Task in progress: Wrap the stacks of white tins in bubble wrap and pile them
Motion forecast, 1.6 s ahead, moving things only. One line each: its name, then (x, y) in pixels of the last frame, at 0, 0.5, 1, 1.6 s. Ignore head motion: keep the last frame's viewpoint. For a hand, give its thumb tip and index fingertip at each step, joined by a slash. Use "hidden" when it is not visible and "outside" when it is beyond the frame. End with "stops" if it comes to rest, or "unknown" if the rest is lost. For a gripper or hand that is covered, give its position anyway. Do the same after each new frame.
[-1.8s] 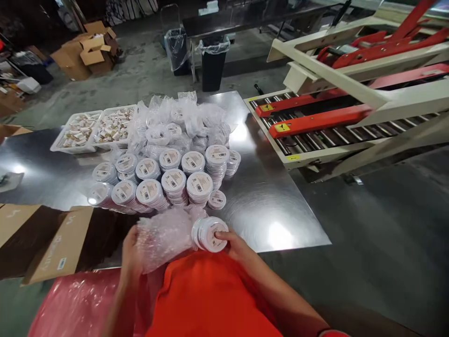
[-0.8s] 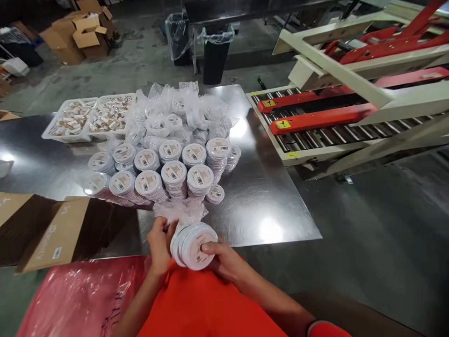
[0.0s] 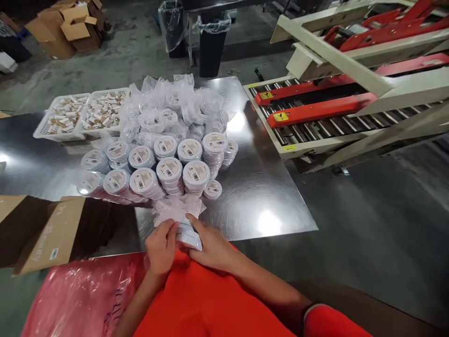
bubble wrap pouch: (174, 217) (174, 218) (180, 221) (181, 232)
left hand: (176, 224)/(176, 225) (184, 224)/(186, 227) (172, 228)/(175, 225) (165, 231)/(172, 220)
right hand: (184, 247)/(184, 215) (184, 241)/(189, 213) (194, 231)/(197, 236) (196, 223)/(197, 228)

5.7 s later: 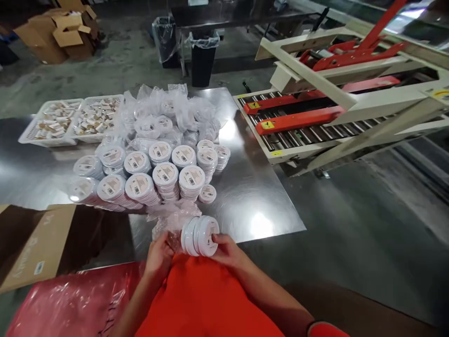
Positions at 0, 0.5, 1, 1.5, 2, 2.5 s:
stack of white tins: (200, 236) (201, 232) (191, 247) (193, 245) (199, 237) (199, 228)
bubble wrap pouch: (170, 229) (171, 235) (176, 220) (169, 216) (168, 219) (172, 218)
left hand: (167, 228)/(175, 234) (170, 236)/(170, 234) (178, 221)/(175, 227) (174, 217)/(172, 223) (186, 230)/(188, 224) (203, 233)/(207, 231)
right hand: (213, 236)/(204, 235) (213, 231)/(206, 230) (198, 253)/(190, 233) (193, 264)/(192, 233) (196, 243)/(199, 222) (195, 238)/(195, 209)

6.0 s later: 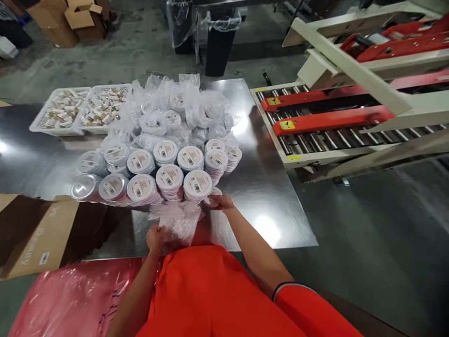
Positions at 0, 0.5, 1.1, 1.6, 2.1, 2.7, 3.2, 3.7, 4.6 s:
stack of white tins: (218, 214) (222, 232) (188, 256) (190, 247) (195, 237) (191, 237) (191, 249) (185, 245) (185, 248)
bubble wrap pouch: (172, 223) (163, 241) (156, 233) (164, 228) (172, 229) (181, 223) (178, 229) (182, 232) (184, 232)
left hand: (164, 222)/(162, 231) (155, 241)/(153, 244) (172, 246)/(163, 226) (168, 241)/(164, 242) (166, 239)/(164, 244) (185, 245)/(185, 253) (180, 241)/(179, 243) (171, 239)/(170, 244) unknown

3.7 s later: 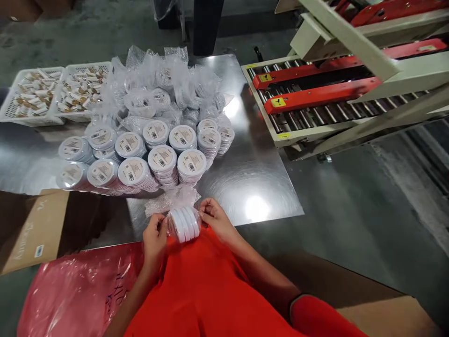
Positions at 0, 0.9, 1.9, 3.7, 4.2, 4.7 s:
stack of white tins: (184, 224) (184, 226) (188, 211) hidden hidden hidden
bubble wrap pouch: (180, 212) (181, 211) (188, 208) hidden hidden hidden
stack of white tins: (226, 135) (226, 135) (226, 135) hidden (225, 137) (241, 153)
bubble wrap pouch: hidden hidden hidden (161, 203) (161, 203) (139, 209)
right hand: (196, 215)/(200, 210) (196, 216)/(195, 218) (209, 209)/(205, 205) unknown

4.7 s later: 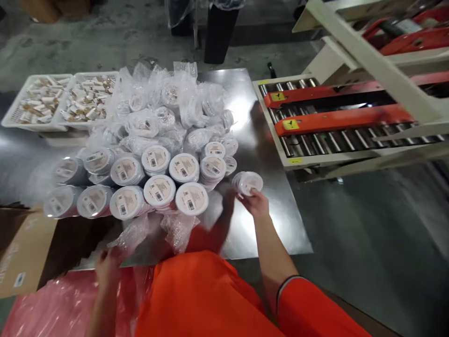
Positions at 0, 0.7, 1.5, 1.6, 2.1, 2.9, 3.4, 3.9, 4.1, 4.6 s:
stack of white tins: (247, 183) (185, 283) (185, 266) (184, 265) (184, 263) (189, 251) (186, 265) (185, 263) (188, 264) (188, 261)
bubble wrap pouch: (131, 236) (170, 257) (160, 245) (160, 244) (167, 246) (179, 234) (182, 241) (183, 241) (185, 242) (186, 242)
left hand: (116, 240)/(116, 247) (173, 255)/(171, 262) (158, 253)/(157, 248) (158, 253)/(154, 246) (169, 260)/(173, 256) (178, 252)/(178, 257) (175, 251)/(172, 258) (175, 254)/(172, 257) (178, 252)/(173, 254) (191, 280)/(176, 249)
right hand: (248, 188)/(249, 186) (199, 296)/(188, 276) (183, 290)/(189, 254) (182, 287)/(189, 254) (184, 280)/(184, 249) (191, 260)/(193, 235) (196, 251)/(194, 251) (198, 253)/(200, 259) (202, 244)/(203, 249) (195, 264)/(200, 247)

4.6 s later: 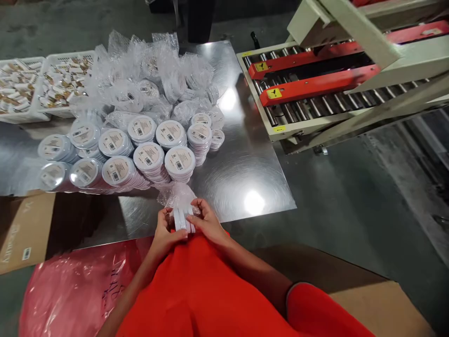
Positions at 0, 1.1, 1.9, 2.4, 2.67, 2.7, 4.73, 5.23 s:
stack of white tins: (184, 219) (182, 213) (175, 207) (180, 213) (189, 217) (191, 217) hidden hidden
bubble wrap pouch: (180, 202) (179, 198) (173, 207) (179, 211) (188, 212) (189, 211) hidden hidden
stack of white tins: (217, 139) (217, 139) (217, 139) (217, 139) (217, 139) (217, 139) (231, 161) (184, 224)
bubble wrap pouch: hidden hidden hidden hidden hidden hidden (175, 198) (157, 201)
left hand: (186, 229)/(172, 210) (170, 204)/(173, 203) (167, 211)/(166, 215) (171, 216)/(168, 216) (187, 212)/(187, 211) (191, 212)/(191, 211) (169, 209)/(167, 214) (168, 217)/(169, 212)
right hand: (188, 216)/(193, 205) (179, 230)/(185, 217) (194, 203)/(195, 207) (194, 208)/(195, 215) (198, 214)/(198, 215) (198, 216)/(197, 213) (229, 164)/(231, 162) (195, 228)/(184, 216)

